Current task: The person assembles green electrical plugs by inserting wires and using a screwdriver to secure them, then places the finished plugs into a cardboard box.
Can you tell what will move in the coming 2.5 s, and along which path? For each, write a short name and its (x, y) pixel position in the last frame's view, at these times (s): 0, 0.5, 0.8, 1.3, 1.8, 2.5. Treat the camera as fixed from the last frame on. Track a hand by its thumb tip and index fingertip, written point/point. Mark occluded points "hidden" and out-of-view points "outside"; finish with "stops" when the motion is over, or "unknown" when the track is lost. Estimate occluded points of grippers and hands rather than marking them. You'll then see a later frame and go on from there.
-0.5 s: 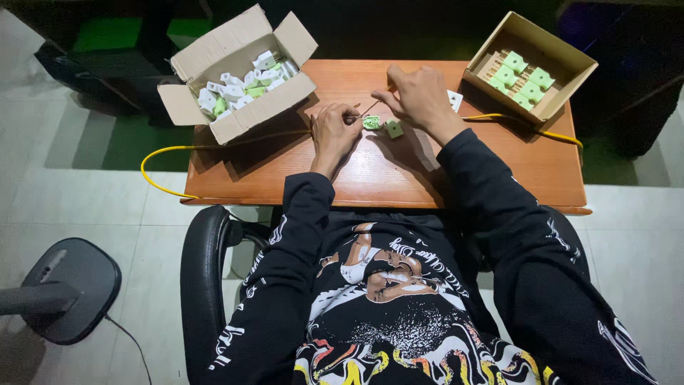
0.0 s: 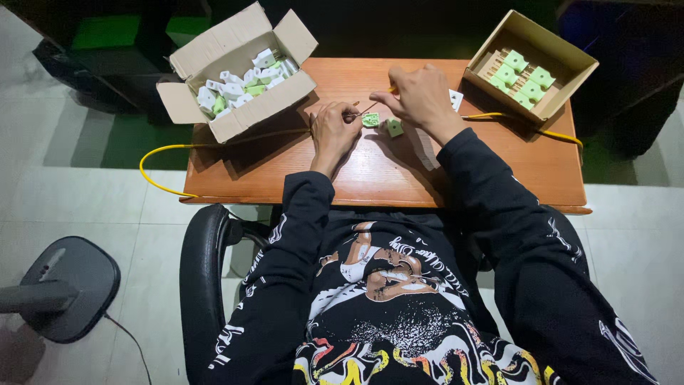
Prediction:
right hand: (368, 96)/(397, 89) (379, 101)/(385, 92) stops

